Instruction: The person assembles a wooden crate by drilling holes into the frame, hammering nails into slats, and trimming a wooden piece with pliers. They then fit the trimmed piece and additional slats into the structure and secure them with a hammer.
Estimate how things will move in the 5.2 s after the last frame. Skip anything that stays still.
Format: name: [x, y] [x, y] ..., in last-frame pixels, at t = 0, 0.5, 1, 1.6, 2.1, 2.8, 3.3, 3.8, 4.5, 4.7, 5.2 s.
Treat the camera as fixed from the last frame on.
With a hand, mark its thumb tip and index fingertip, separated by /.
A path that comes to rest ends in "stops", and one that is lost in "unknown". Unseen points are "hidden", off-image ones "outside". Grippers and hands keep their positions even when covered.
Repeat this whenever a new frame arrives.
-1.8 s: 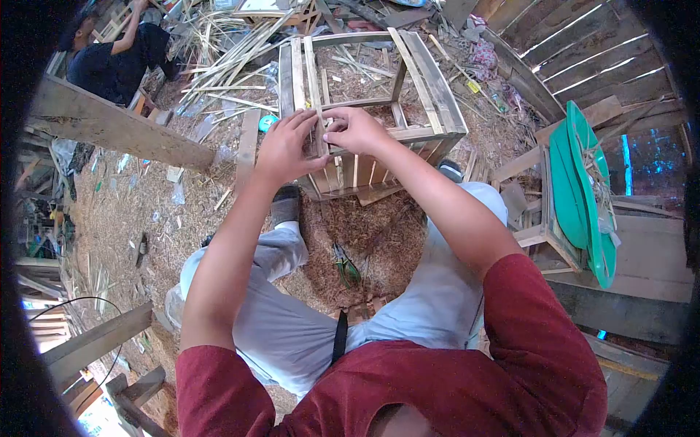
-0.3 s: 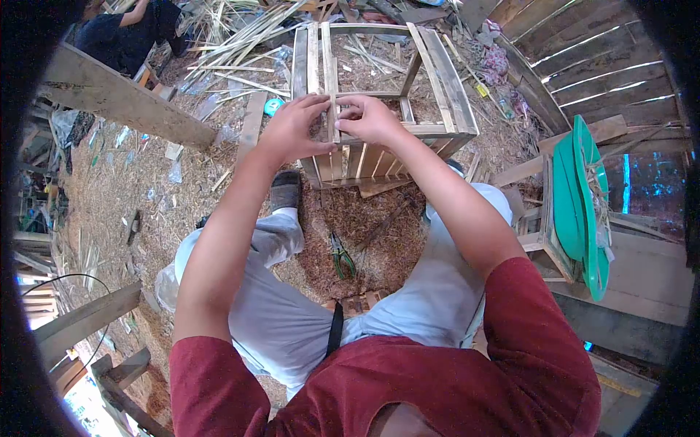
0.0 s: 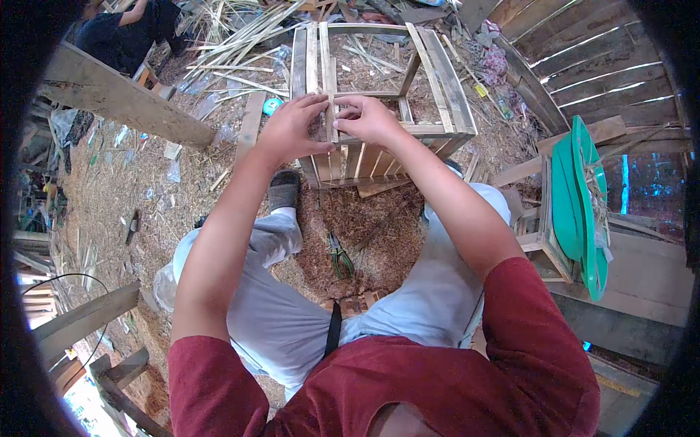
light wooden slat: [327, 79] [326, 79] [326, 79] [327, 80] [326, 80] [327, 80] [328, 81] [332, 105] [328, 85] [327, 82] [327, 75]
wooden-handled hammer: [380, 226] [380, 226] [380, 226] [380, 226] [380, 226] [380, 226] [380, 226] [380, 226] [390, 216] [397, 213] [387, 199]
right hand: [332, 124]/[333, 104] [334, 125]/[334, 104] [334, 126]/[334, 105] [334, 125]/[332, 105] [333, 125]/[333, 105] [337, 124]/[339, 105] [371, 121]/[369, 109] [362, 210]/[360, 200] [362, 232]/[369, 230] [376, 224]/[385, 224] [384, 198]/[383, 207]

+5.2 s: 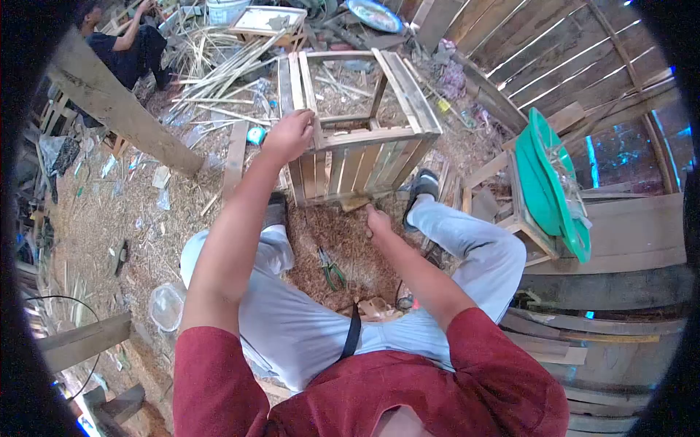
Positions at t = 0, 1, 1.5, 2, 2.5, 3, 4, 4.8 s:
wooden-handled hammer: [370, 206] [186, 337] [224, 237] [226, 232] [212, 241] [219, 228] [482, 95] [369, 105]
left hand: [309, 125]/[311, 115] [123, 381]/[130, 360] [183, 291]/[184, 287] [198, 259]/[196, 257] [203, 262]/[199, 261] [194, 268]/[189, 268] [284, 131]/[273, 111] [314, 117]/[311, 114]
right hand: [367, 207]/[367, 215] [282, 300]/[258, 258] [248, 245]/[252, 236] [250, 236]/[252, 230] [236, 245]/[236, 239] [249, 235]/[252, 226] [456, 131]/[440, 129] [367, 134]/[375, 140]

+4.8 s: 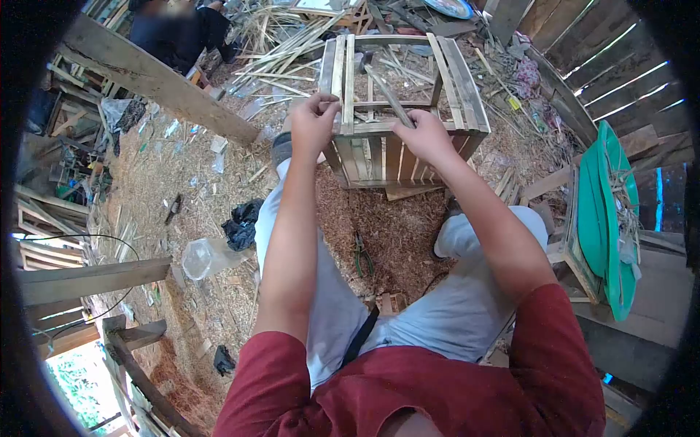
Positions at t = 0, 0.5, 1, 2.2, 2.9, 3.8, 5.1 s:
wooden-handled hammer: [387, 94] [391, 90] [401, 82] [390, 91] [388, 92] [388, 92] [371, 140]
small metal nail: [328, 103] [302, 111] [331, 107] [330, 124] [332, 125] stops
left hand: [338, 104]/[337, 100] [312, 113]/[312, 108] [336, 110]/[334, 104] [340, 122]/[336, 120] [341, 122]/[338, 120] [343, 126]/[331, 112] [343, 130]/[325, 121]
right hand: [393, 125]/[405, 132] [390, 127]/[408, 125] [392, 119]/[412, 118] [393, 124]/[411, 121] [394, 123]/[409, 118] [395, 118]/[408, 118] [395, 163]/[408, 171]

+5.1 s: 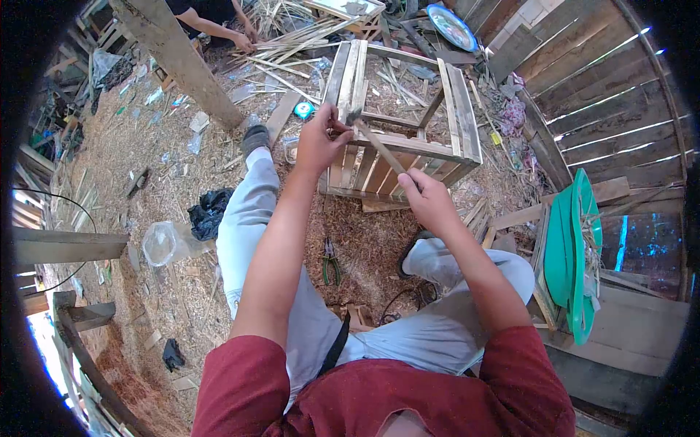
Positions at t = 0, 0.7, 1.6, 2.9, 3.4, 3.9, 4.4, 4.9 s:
light wooden slat: [358, 83] [353, 81] [350, 79] [345, 80] [344, 81] [346, 81] [354, 82] [355, 87]
wooden-handled hammer: [381, 150] [383, 144] [383, 139] [377, 154] [377, 154] [396, 125] [400, 86] [407, 61]
left hand: [351, 134]/[335, 121] [352, 135]/[336, 124] [352, 133]/[338, 120] [352, 138]/[336, 126] [350, 139]/[336, 125] [353, 136]/[341, 124] [367, 138]/[344, 109] [375, 152]/[341, 95]
right hand: [402, 177]/[409, 187] [406, 176]/[412, 187] [405, 173]/[410, 185] [399, 182]/[405, 194] [399, 181]/[407, 193] [415, 161]/[416, 172] [416, 121]/[412, 130] [423, 90]/[414, 105]

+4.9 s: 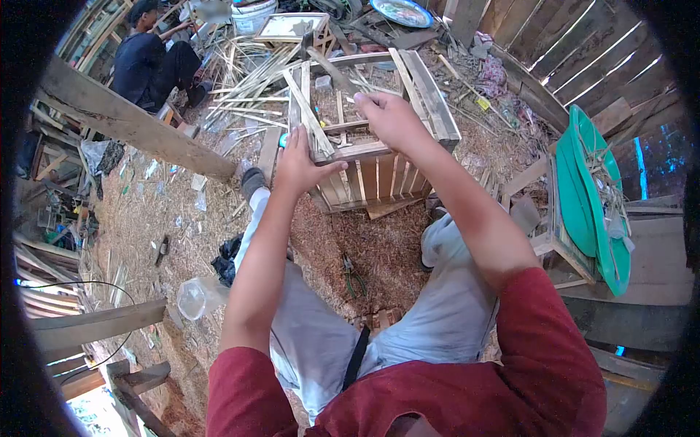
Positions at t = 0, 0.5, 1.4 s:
left hand: [345, 167]/[298, 125] [344, 150]/[305, 125] [331, 155]/[324, 126]
right hand: [357, 97]/[359, 112] [362, 104]/[365, 118] [365, 106]/[371, 122]

